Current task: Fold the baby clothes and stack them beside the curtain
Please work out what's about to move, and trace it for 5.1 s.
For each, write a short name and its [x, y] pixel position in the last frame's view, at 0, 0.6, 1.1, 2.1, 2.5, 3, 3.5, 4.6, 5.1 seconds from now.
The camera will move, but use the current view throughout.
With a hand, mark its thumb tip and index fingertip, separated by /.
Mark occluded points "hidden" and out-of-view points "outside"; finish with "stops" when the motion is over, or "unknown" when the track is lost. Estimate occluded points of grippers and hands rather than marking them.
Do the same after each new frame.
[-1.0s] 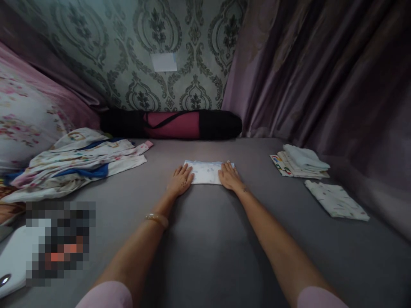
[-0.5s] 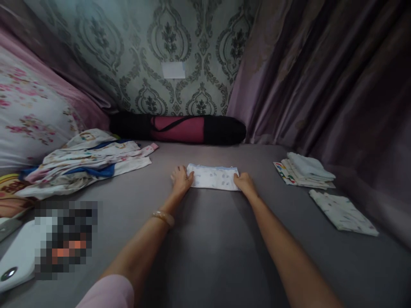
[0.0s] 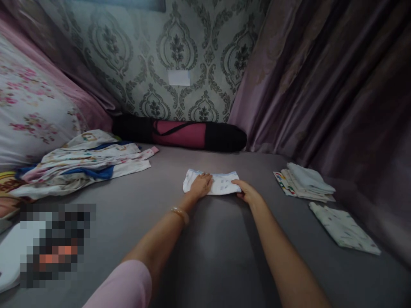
small white baby garment with faint print: [215, 183] [205, 179] [195, 183] [198, 181] [194, 181] [191, 180] [201, 181] stops
left hand: [212, 180]/[213, 179] [211, 184]/[212, 178] [189, 175]/[190, 175] [188, 178]/[187, 181] [187, 178]/[186, 179] [180, 175]/[183, 175] [175, 173]/[181, 175] [194, 181]/[185, 181] [199, 177]/[195, 176]
right hand: [232, 182]/[235, 184] [214, 170]/[217, 171] [193, 175]/[195, 176] [206, 160]/[204, 163] [195, 177]/[199, 171] [191, 174]/[195, 167] [183, 178]/[188, 170] [228, 189]/[225, 183] [237, 185]/[229, 182]

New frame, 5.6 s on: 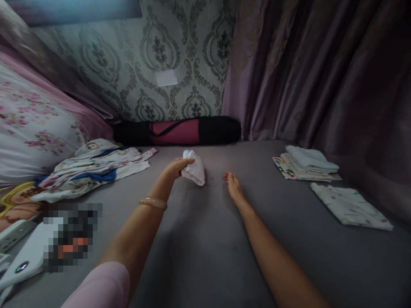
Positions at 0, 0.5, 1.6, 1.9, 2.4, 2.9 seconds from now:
small white baby garment with faint print: [194, 169] [204, 173] [204, 179] [209, 180] [203, 179] [205, 179]
left hand: [195, 161]/[194, 162] [206, 171]/[205, 171] [217, 173]/[219, 167] [206, 174]/[202, 167] [194, 168]/[194, 171] [205, 172]/[201, 175]
right hand: [231, 173]/[223, 173] [229, 174]/[222, 173] [231, 172]/[223, 174] [230, 172]/[223, 174] [216, 182]/[212, 174] [214, 187]/[208, 181]

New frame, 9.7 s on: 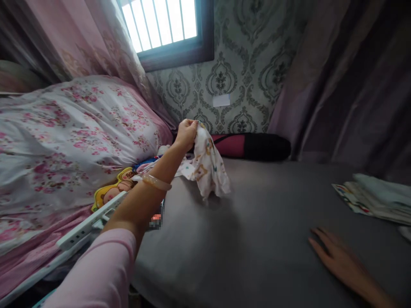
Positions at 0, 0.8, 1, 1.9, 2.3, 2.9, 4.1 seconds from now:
lion-print long-sleeve baby shirt: [207, 164] [245, 180] [222, 185] [244, 232] [239, 230] [242, 230] [254, 148]
left hand: [197, 121]/[197, 123] [247, 131]/[254, 103] [213, 140]/[222, 114] [232, 200]/[228, 206] [230, 200]/[226, 207] [230, 206]/[227, 202] [239, 127]/[237, 131]
right hand: [309, 240]/[307, 231] [238, 202]/[250, 185] [253, 195]/[247, 191] [290, 214]/[285, 215] [259, 219]/[253, 211] [262, 213]/[259, 208] [282, 128]/[280, 131]

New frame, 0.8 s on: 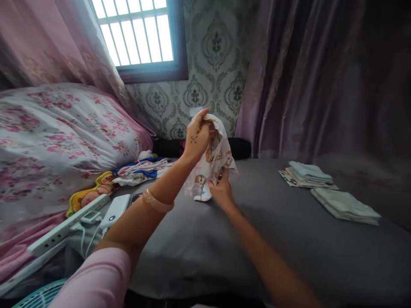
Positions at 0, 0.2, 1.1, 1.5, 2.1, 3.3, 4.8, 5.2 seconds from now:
lion-print long-sleeve baby shirt: [213, 161] [197, 167] [218, 208] [214, 208] [217, 207] [219, 142] [222, 162] [227, 156]
left hand: [208, 126]/[210, 110] [189, 133]/[193, 117] [208, 187]/[206, 193] [207, 187]/[204, 194] [206, 191]/[205, 190] [208, 128]/[207, 131] [215, 137]/[214, 140] [215, 139]/[213, 141]
right hand: [210, 181]/[219, 170] [221, 176]/[217, 174] [248, 189]/[246, 191] [228, 197]/[225, 193] [230, 192]/[229, 190] [234, 128]/[234, 130] [232, 141]/[232, 144] [235, 141]/[235, 144]

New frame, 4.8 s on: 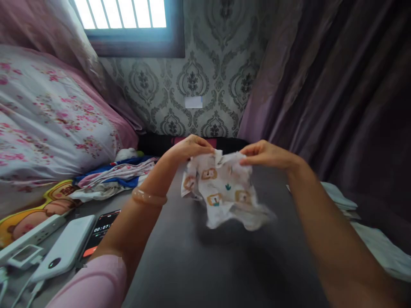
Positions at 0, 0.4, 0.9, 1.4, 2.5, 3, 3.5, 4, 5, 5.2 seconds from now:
lion-print long-sleeve baby shirt: [223, 188] [230, 176] [226, 180] [225, 179] [216, 241] [216, 224] [216, 221] [220, 221] stops
left hand: [215, 149]/[212, 151] [214, 150]/[211, 152] [207, 150]/[204, 152] [191, 146]/[193, 144] [197, 188]/[199, 189] [199, 182]/[201, 182] [208, 179]/[210, 178] [230, 192]/[237, 189] [242, 199]/[243, 191] [243, 202]/[242, 190]
right hand: [240, 158]/[239, 159] [243, 157]/[243, 157] [248, 153]/[248, 156] [259, 156]/[259, 146] [234, 196]/[233, 195] [231, 188]/[231, 187] [230, 181]/[232, 186] [245, 185]/[243, 199] [295, 199]/[294, 199] [299, 197]/[300, 198]

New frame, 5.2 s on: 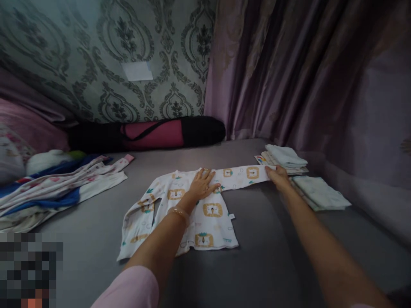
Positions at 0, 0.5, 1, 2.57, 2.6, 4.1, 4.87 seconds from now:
lion-print long-sleeve baby shirt: [198, 210] [198, 210] [198, 209] [196, 206] [196, 206] [199, 199] [199, 201]
left hand: [218, 185]/[215, 173] [220, 187]/[215, 174] [217, 187]/[214, 173] [141, 199]/[137, 193] [136, 203]/[131, 198] [93, 202]/[83, 206] [88, 196]/[86, 195]
right hand: [266, 167]/[267, 168] [265, 174]/[268, 174] [220, 177]/[221, 171] unknown

